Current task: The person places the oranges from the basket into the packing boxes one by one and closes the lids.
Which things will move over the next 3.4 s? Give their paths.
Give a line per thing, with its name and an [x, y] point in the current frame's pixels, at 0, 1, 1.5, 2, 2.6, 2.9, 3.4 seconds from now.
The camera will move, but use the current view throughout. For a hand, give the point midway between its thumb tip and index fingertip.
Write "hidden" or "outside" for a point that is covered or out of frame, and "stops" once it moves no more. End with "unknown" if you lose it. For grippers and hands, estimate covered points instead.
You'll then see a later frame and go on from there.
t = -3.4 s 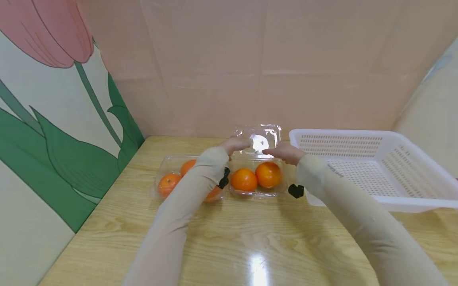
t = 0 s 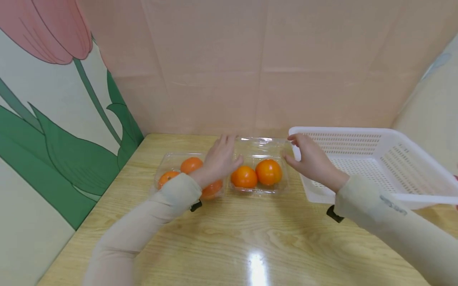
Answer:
clear plastic clamshell box lid: [260, 149] [258, 166] [257, 171] stops
left hand: [249, 145] [249, 170] [248, 181] [242, 185] stops
right hand: [296, 148] [291, 175] [290, 185] [294, 186] stops

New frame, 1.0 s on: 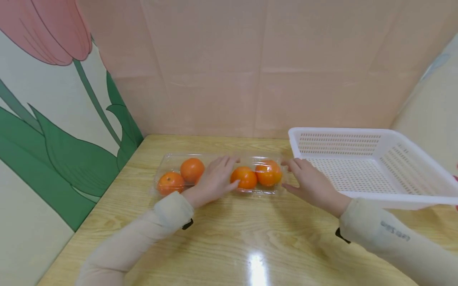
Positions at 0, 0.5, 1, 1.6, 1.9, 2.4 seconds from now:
left hand: [248, 171] [247, 182] [241, 185] stops
right hand: [291, 175] [290, 186] [294, 186] stops

